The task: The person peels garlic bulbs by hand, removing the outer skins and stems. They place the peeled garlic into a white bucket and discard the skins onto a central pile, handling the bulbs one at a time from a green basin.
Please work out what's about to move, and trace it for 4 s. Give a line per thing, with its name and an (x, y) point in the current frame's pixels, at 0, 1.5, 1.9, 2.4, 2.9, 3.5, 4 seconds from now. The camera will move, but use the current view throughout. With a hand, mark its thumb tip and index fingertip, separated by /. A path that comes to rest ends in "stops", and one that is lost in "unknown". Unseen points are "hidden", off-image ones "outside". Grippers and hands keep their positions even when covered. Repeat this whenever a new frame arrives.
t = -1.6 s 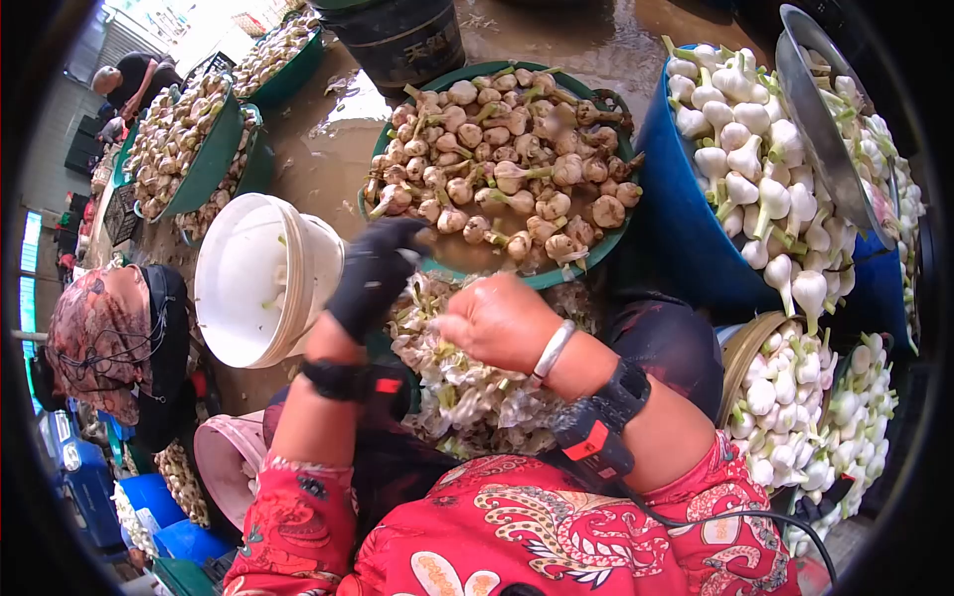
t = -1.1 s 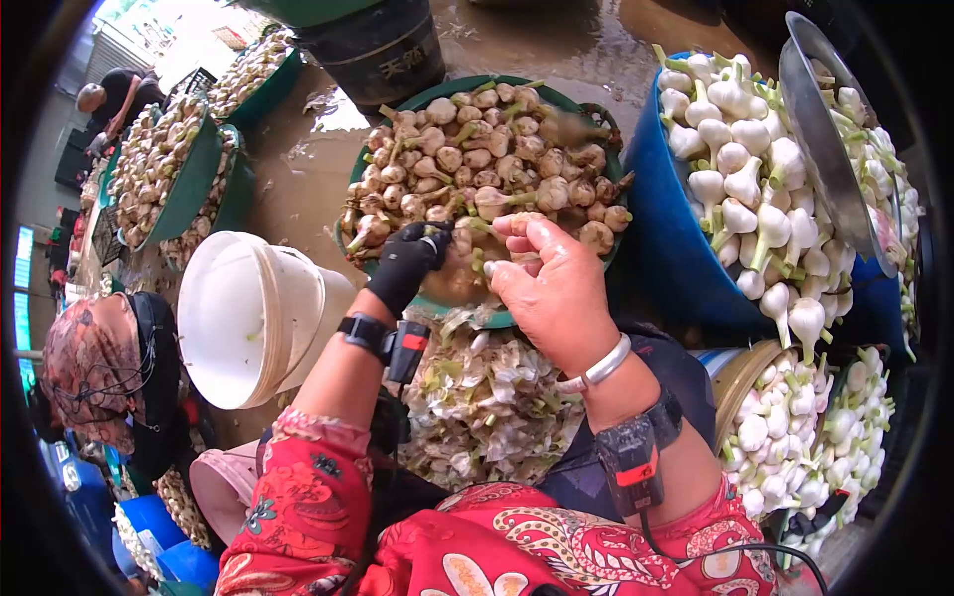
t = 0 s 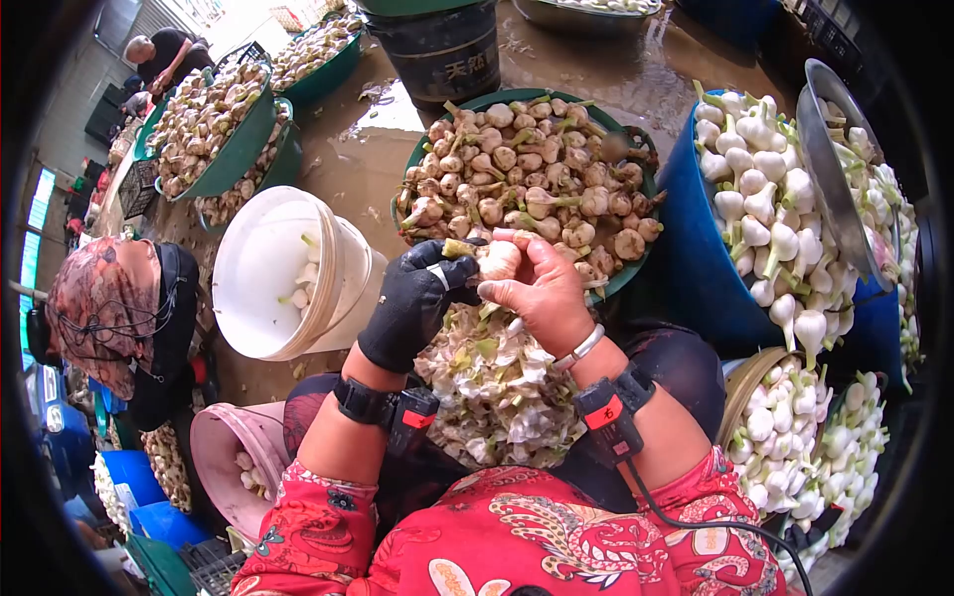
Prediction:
garlic bulb: (498, 261) (471, 268) (447, 242) (487, 279) (475, 249) (498, 258) (491, 246)
left hand: (472, 268)/(480, 251) (443, 279)/(466, 245) (423, 269)/(437, 226) (463, 287)/(485, 253) (454, 257)/(465, 232) (473, 271)/(476, 230) (467, 261)/(472, 228)
right hand: (481, 289)/(492, 233) (476, 276)/(495, 256) (466, 349)/(466, 349) (511, 252)/(507, 257) (506, 279)/(512, 275) (526, 257)/(524, 262) (521, 262)/(522, 261)

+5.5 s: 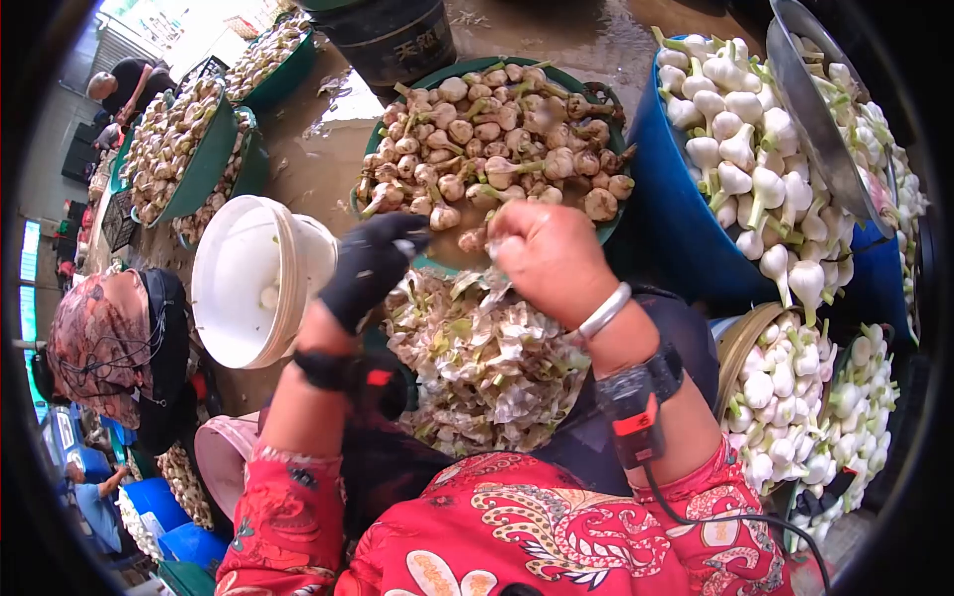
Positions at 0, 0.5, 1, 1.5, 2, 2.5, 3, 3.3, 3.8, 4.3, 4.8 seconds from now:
garlic bulb: (473, 240) (489, 228) (407, 248) (412, 241) (430, 281) (420, 275) (369, 287) (311, 235) hidden hidden hidden
garlic bulb: hidden hidden hidden hidden hidden hidden hidden hidden (465, 241) (486, 247) (427, 251)
left hand: (415, 242)/(423, 223) (470, 242)/(466, 240) (372, 236)/(401, 224) (382, 243)/(403, 248) (402, 276)/(403, 255) (396, 270)/(404, 236) (374, 279)/(375, 262) (290, 239)/(312, 231) (438, 246)/(435, 225) (472, 247)/(465, 236) (391, 239)/(406, 236)
right hand: (501, 238)/(499, 235) (554, 199)/(545, 155) (406, 276)/(418, 212) (439, 219)/(433, 204) (447, 237)/(423, 263) (431, 260)/(431, 248) (417, 250)/(410, 248) (514, 194)/(488, 176) (486, 326)/(493, 321) (530, 239)/(519, 221) (419, 287)/(432, 216)

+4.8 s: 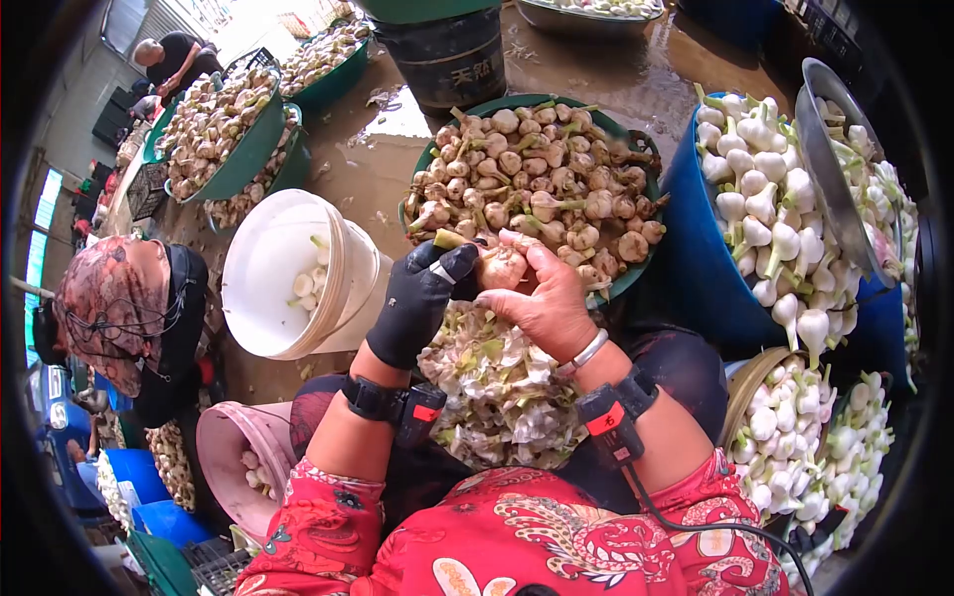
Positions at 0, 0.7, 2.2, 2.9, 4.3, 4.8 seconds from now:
garlic bulb: hidden hidden (531, 275) (536, 227) (501, 272) (505, 262)
left hand: (463, 252)/(475, 252) (474, 262)/(485, 255) (432, 250)/(435, 232) (513, 231)/(519, 223) (473, 269)/(486, 254) (480, 257)/(489, 240)
right hand: (483, 298)/(501, 237) (505, 269)/(511, 236) (558, 242)/(559, 246) (562, 240)/(564, 208) (517, 252)/(498, 249) (523, 240)/(503, 234)

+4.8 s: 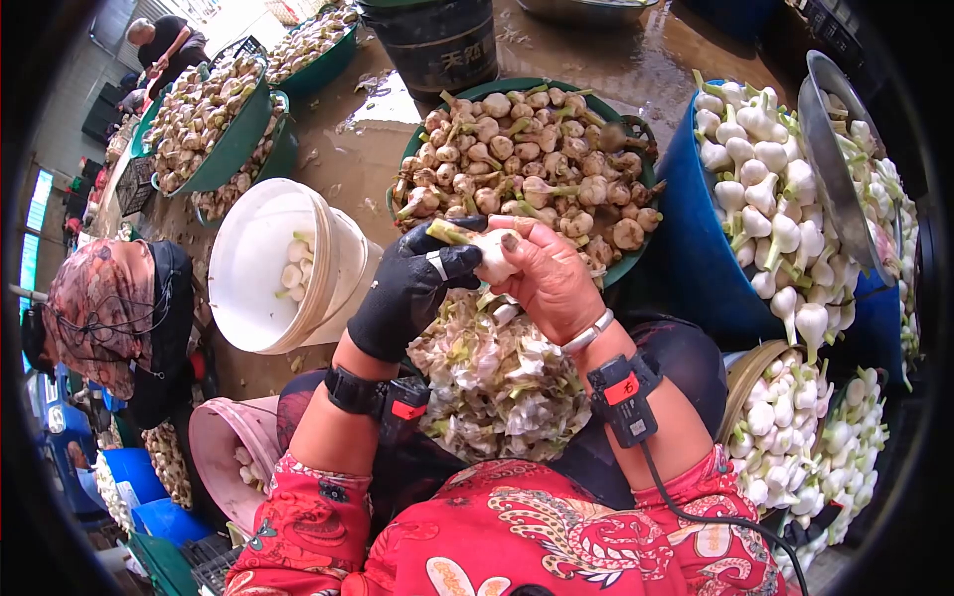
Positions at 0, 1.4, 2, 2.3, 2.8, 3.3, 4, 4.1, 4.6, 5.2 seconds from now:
garlic bulb: (496, 255) (446, 252) (473, 255) (446, 241) hidden hidden hidden hidden hidden hidden
left hand: (470, 248)/(480, 229) (419, 230)/(433, 215) (452, 240)/(458, 226) (426, 224)/(442, 220) (389, 230)/(394, 214) (517, 273)/(519, 257) (449, 243)/(460, 256) (448, 240)/(460, 247) (465, 254)/(470, 255) (464, 250)/(481, 246)
right hand: (516, 229)/(494, 223) (484, 353)/(489, 346) (482, 275)/(486, 231) (475, 288)/(482, 289) (519, 289)/(531, 293) (604, 192)/(597, 175) (487, 263)/(478, 221) (487, 256)/(480, 221) (505, 239)/(482, 236) (487, 251)/(505, 238)

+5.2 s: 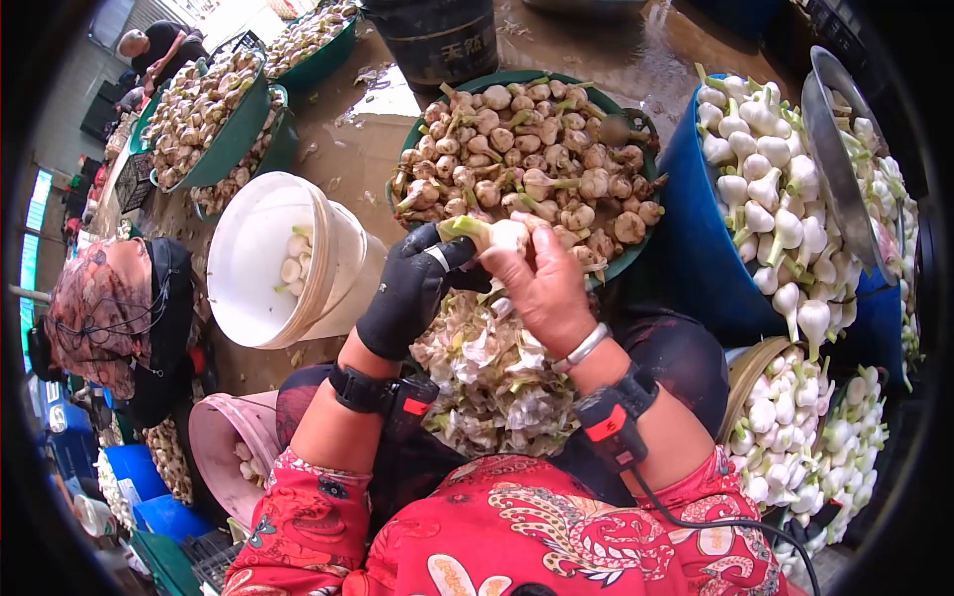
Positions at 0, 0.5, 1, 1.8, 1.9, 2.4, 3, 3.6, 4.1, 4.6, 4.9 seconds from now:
garlic bulb: (505, 243) (500, 263) (443, 235) hidden hidden hidden hidden hidden hidden hidden hidden
garlic bulb: hidden hidden hidden (587, 255) (587, 255) (544, 207) (493, 243) (499, 245) (497, 279) (490, 290) (456, 266)
left hand: (463, 244)/(481, 240) (448, 238)/(456, 222) (431, 239)/(439, 215) (570, 258)/(571, 235) (582, 246)/(579, 229) (528, 205)/(541, 189) (453, 231)/(465, 220) (456, 240)/(473, 231) (456, 271)/(464, 249) (461, 276)/(468, 256) (434, 259)/(440, 238)
right hand: (488, 245)/(506, 231) (505, 243)/(488, 262) (498, 248)/(490, 233) (681, 164)/(662, 162) (682, 162)/(665, 147) (565, 214)/(584, 166) (473, 263)/(490, 216) (495, 243)/(494, 215) (498, 245)/(477, 254) (487, 257)/(477, 260) (485, 265)/(464, 252)

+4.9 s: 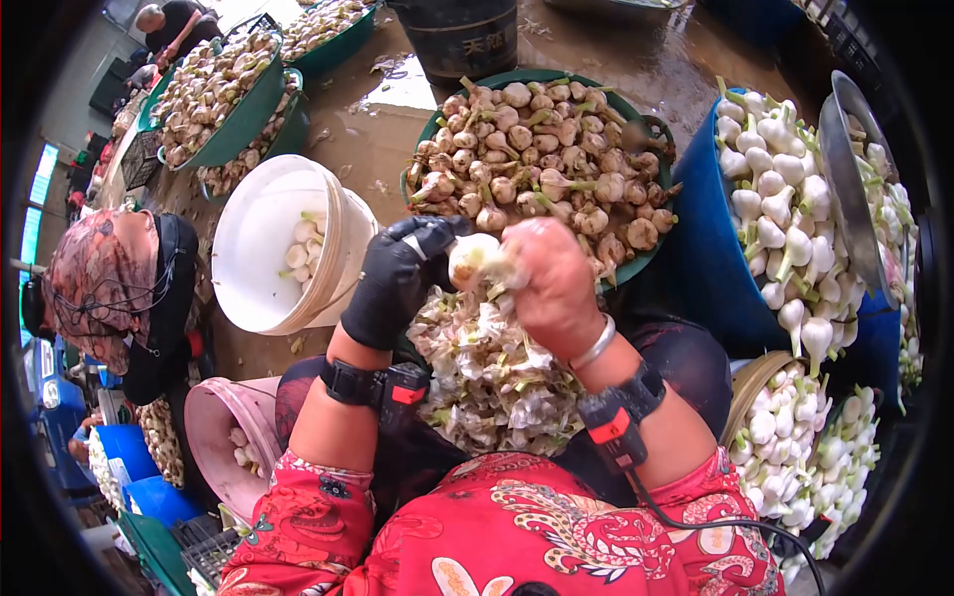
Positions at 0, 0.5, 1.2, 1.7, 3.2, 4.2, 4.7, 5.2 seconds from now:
garlic bulb: (474, 261) (383, 201) hidden hidden hidden hidden hidden hidden
garlic bulb: hidden (570, 265) (570, 265) (576, 259) (524, 235) (527, 248) (519, 238) (522, 239)
left hand: (457, 253)/(465, 232) (381, 223)/(388, 199) (284, 208)/(285, 183) (581, 260)/(575, 247) (490, 213)/(504, 214) (436, 216)/(446, 196) (482, 224)/(492, 207) (483, 233)/(491, 227)
right hand: (511, 262)/(491, 247) (500, 324)/(485, 300) (500, 343)/(466, 314) (707, 188)/(686, 175) (515, 240)/(516, 203) (540, 234)/(508, 229) (495, 257)/(517, 215) (498, 251)/(523, 214)

